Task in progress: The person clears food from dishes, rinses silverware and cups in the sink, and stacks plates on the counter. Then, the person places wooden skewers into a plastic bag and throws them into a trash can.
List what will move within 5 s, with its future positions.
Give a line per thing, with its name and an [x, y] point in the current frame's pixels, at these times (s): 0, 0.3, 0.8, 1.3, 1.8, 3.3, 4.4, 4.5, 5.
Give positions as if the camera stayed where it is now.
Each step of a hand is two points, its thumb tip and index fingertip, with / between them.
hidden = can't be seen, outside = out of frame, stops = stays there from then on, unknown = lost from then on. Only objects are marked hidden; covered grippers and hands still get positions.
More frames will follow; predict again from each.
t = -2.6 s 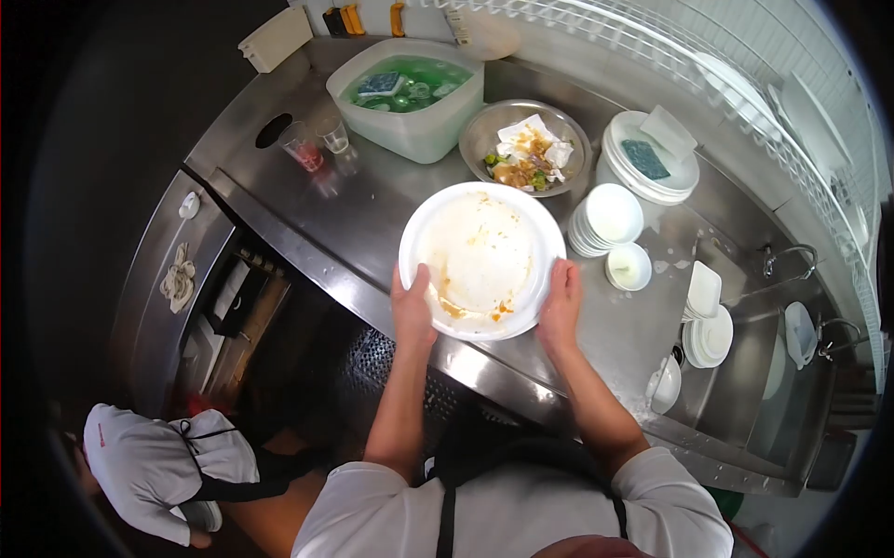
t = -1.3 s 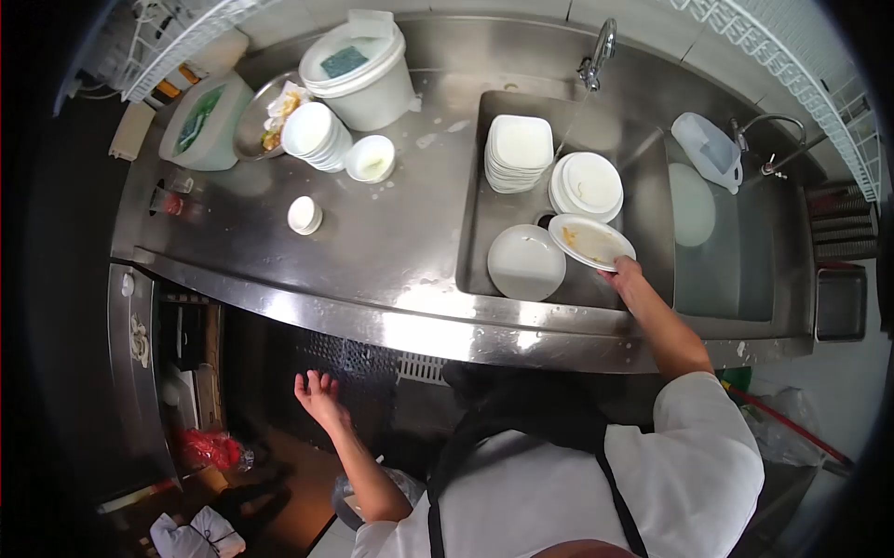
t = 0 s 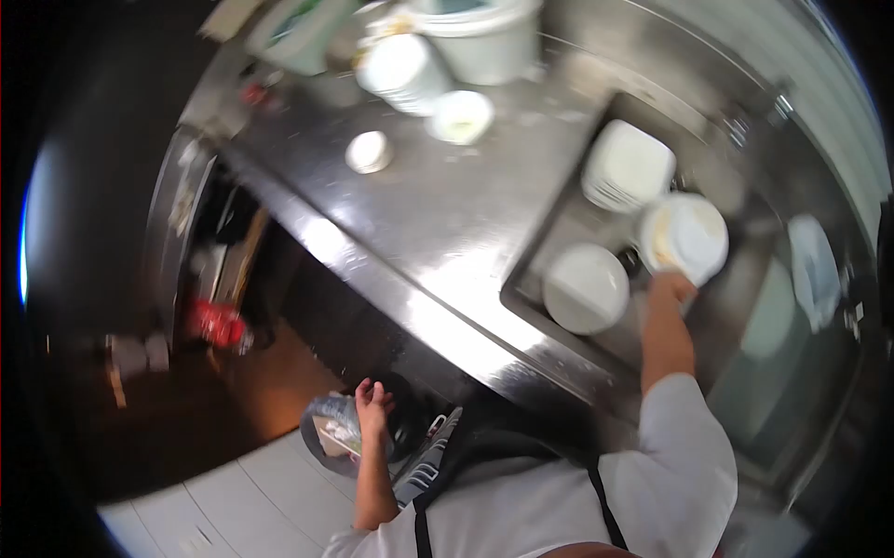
tall clear glass: [254, 89] [254, 89] [254, 89] [254, 89] [254, 89] [387, 19] [276, 90] [275, 100] [277, 141]
left hand: [377, 383]/[369, 379] [368, 387]/[363, 384] [287, 345]/[287, 339] [224, 259]/[223, 254] [231, 124]/[224, 114] [225, 137]/[235, 125] [203, 120]/[214, 89] [211, 114]/[219, 86] [267, 76]/[265, 63]
right hand: [667, 282]/[673, 283] [674, 300]/[681, 290] [529, 243]/[544, 222] [279, 176]/[285, 184] [226, 140]/[234, 141] [357, 24]/outside [215, 100]/[220, 66] [217, 106]/[220, 75] [232, 143]/[249, 124]

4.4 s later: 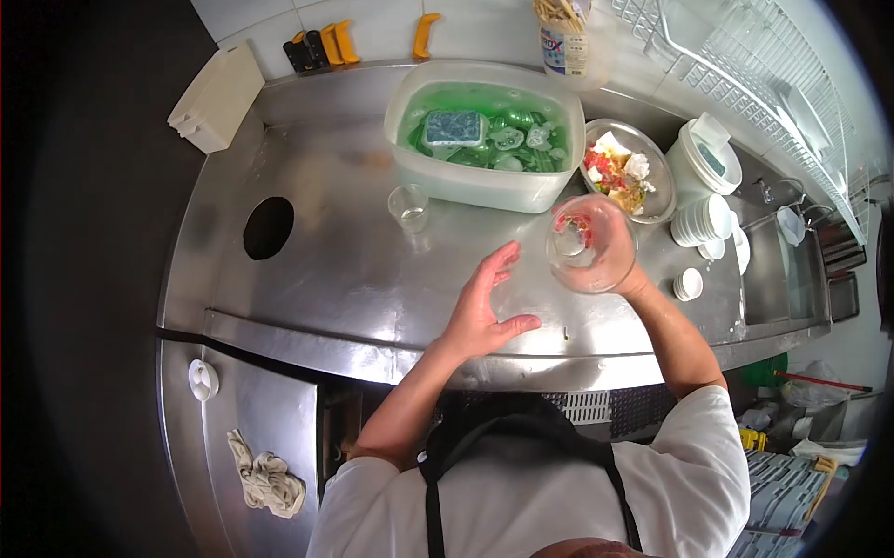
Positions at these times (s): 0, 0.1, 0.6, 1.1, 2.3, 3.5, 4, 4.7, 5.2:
tall clear glass: [588, 244] [577, 259] [598, 313] [678, 384] [778, 319] [756, 380] [759, 354] [753, 275] [752, 272]
small clear glass: [409, 208] [409, 208] [422, 204] [533, 248] hidden [476, 238] stops
curved chrome faucet spout: [782, 190] [782, 190] [782, 190] [782, 190] [782, 190] [765, 171] [791, 184] [784, 179] [784, 179]
left hand: [536, 320]/[509, 248] [518, 305]/[473, 239] [445, 217]/[404, 193] [553, 264]/[524, 234] [788, 343]/[779, 314] [812, 360]/[799, 354] [817, 333]/[806, 323] [782, 286]/[780, 265] [779, 280]/[778, 261]
right hand: [563, 272]/[576, 200] [551, 284]/[562, 217] [566, 341]/[601, 301] [657, 392]/[691, 375] [788, 326]/[796, 313] [767, 198]/[766, 191] [808, 213]/[805, 200] [800, 267]/[792, 266] [796, 261]/[790, 263]

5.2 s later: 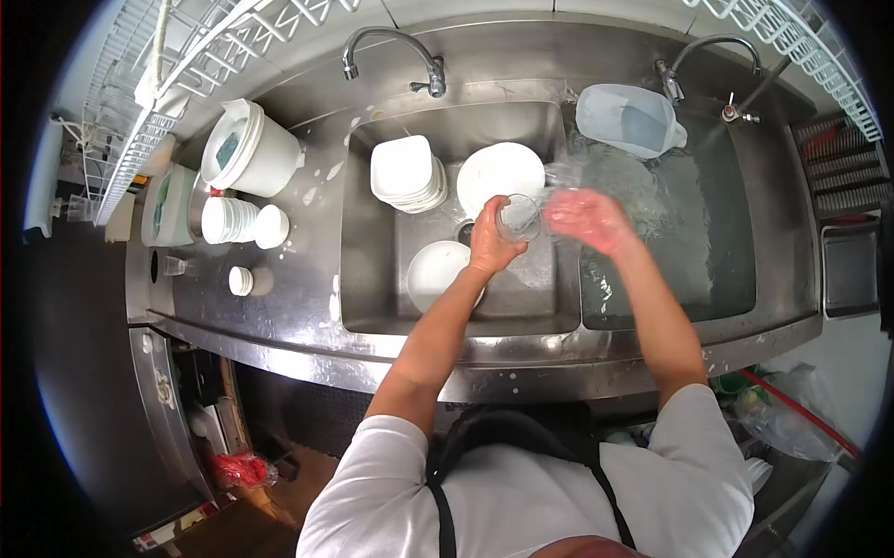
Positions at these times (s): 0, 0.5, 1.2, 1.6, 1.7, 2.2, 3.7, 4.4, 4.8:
tall clear glass: [517, 219] [436, 226] [381, 257] [341, 252] [313, 250] [177, 250] [140, 326] [153, 275] [152, 270]
small clear glass: [173, 265] [173, 265] [173, 265] [173, 265] [173, 265] [173, 265] [173, 265] [169, 271] [165, 212]
left hand: [522, 240]/[501, 199] [460, 235]/[418, 211] [294, 383]/[285, 357] [369, 446]/[366, 449] [376, 454]/[374, 457] [307, 436]/[305, 434] [144, 347]/[140, 328] [158, 278]/[152, 273] [155, 272]/[151, 268]
right hand: [581, 190]/[559, 196] [543, 213]/[537, 212] [370, 307]/[376, 252] [331, 293]/[334, 246] [307, 290]/[306, 246] [172, 276]/[182, 247] [144, 339]/[138, 320] [164, 282]/[163, 277] [159, 227]/[160, 220]

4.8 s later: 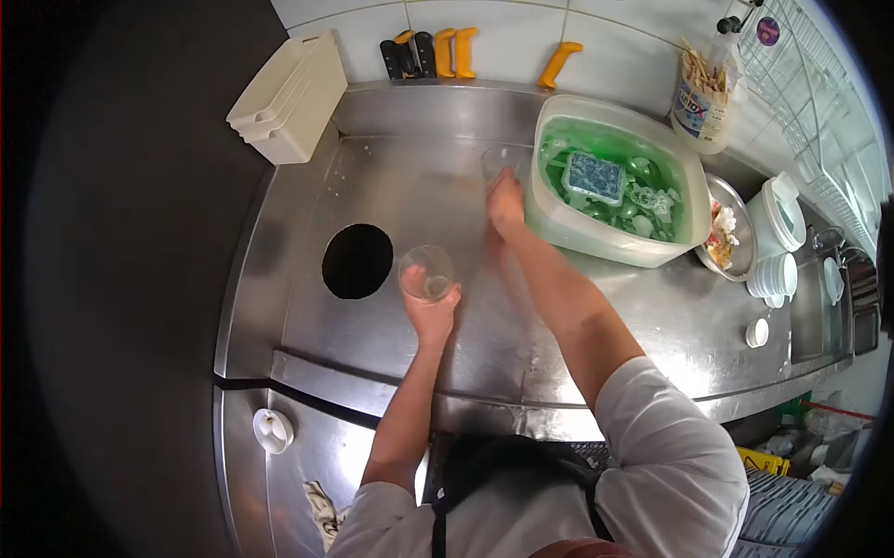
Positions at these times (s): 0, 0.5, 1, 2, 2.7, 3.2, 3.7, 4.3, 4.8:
tall clear glass: [427, 275] [447, 163] [463, 156] stops
small clear glass: [499, 167] [513, 149] stops
crumpled beige cloth: [324, 513] [324, 513] [324, 513] [324, 513] [324, 513] [324, 513] [350, 517] outside outside
black storage box: [412, 489] [412, 489] [412, 489] [412, 489] [412, 489] [412, 489] [412, 489] [412, 489] [405, 508]
left hand: [457, 287]/[418, 267] [465, 186]/[437, 167] [442, 199]/[443, 198] [388, 475]/[392, 434] [314, 456]/[304, 461] [324, 516]/[302, 501] [376, 550]/[345, 541] outside [404, 475]/[402, 475]
right hand: [493, 190]/[504, 177] [533, 355]/[554, 325] [625, 397]/[626, 380] [549, 553]/[513, 539] [579, 506]/[567, 497] [629, 487]/[629, 491] [628, 476]/[627, 475] [663, 475]/[661, 477] [675, 481]/[675, 483]

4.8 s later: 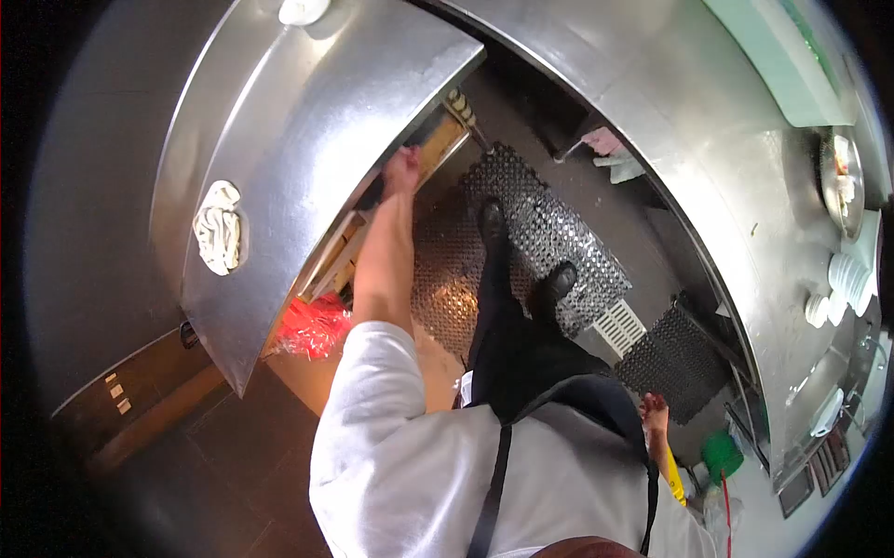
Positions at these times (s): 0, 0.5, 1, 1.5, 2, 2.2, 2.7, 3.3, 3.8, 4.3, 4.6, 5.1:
clear plastic bag: hidden hidden hidden hidden hidden hidden hidden [442, 167] [677, 278] [798, 159] [772, 83] [791, 165]
black storage box: [374, 188] hidden hidden hidden [400, 175] [409, 169] [413, 162] hidden hidden hidden hidden hidden
left hand: [402, 148]/[400, 146] [424, 182]/[425, 177] [433, 253]/[433, 252] [397, 161]/[405, 159] [414, 168]/[414, 167] [432, 154]/[435, 157] [414, 148]/[411, 149] [417, 134]/[410, 134] [665, 268]/[681, 234] [743, 26]/outside outside unknown
right hand: [648, 394]/[646, 396] [635, 396]/[635, 396] [651, 385]/[649, 383] [651, 389]/[651, 387] [629, 398]/[626, 396] [633, 387]/[632, 387] [631, 385]/[630, 387] [640, 386]/[641, 385] [668, 318]/[659, 291] [845, 248]/[837, 237] [873, 197]/[867, 201] [846, 149]/[837, 139]

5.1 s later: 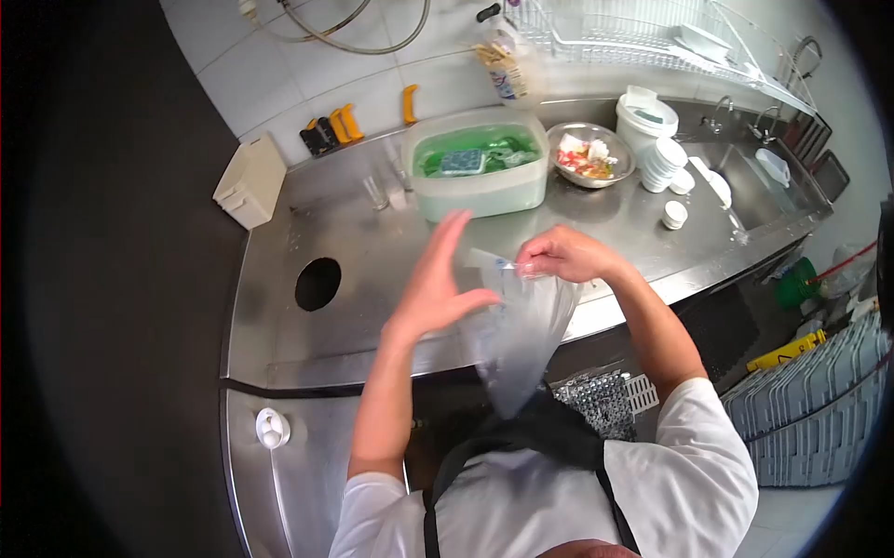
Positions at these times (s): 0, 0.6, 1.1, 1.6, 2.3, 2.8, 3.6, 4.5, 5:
clear plastic bag: [520, 324] [419, 292] [415, 306] [452, 308] [447, 313] [463, 312] [477, 315] [436, 302] [451, 284]
left hand: [494, 278]/[473, 220] [353, 274]/[358, 277] [334, 266]/[343, 257] [375, 298]/[373, 297] [447, 292]/[447, 294] [393, 303]/[397, 304] [441, 331]/[441, 332] [387, 301]/[407, 284] [448, 305]/[452, 312]
right hand: [525, 274]/[522, 272] [508, 334]/[494, 323] [518, 330]/[509, 322] [529, 285]/[523, 289] [501, 276]/[501, 281] [520, 277]/[518, 281] [514, 285]/[528, 265] [455, 304]/[460, 298] [458, 279]/[452, 272]

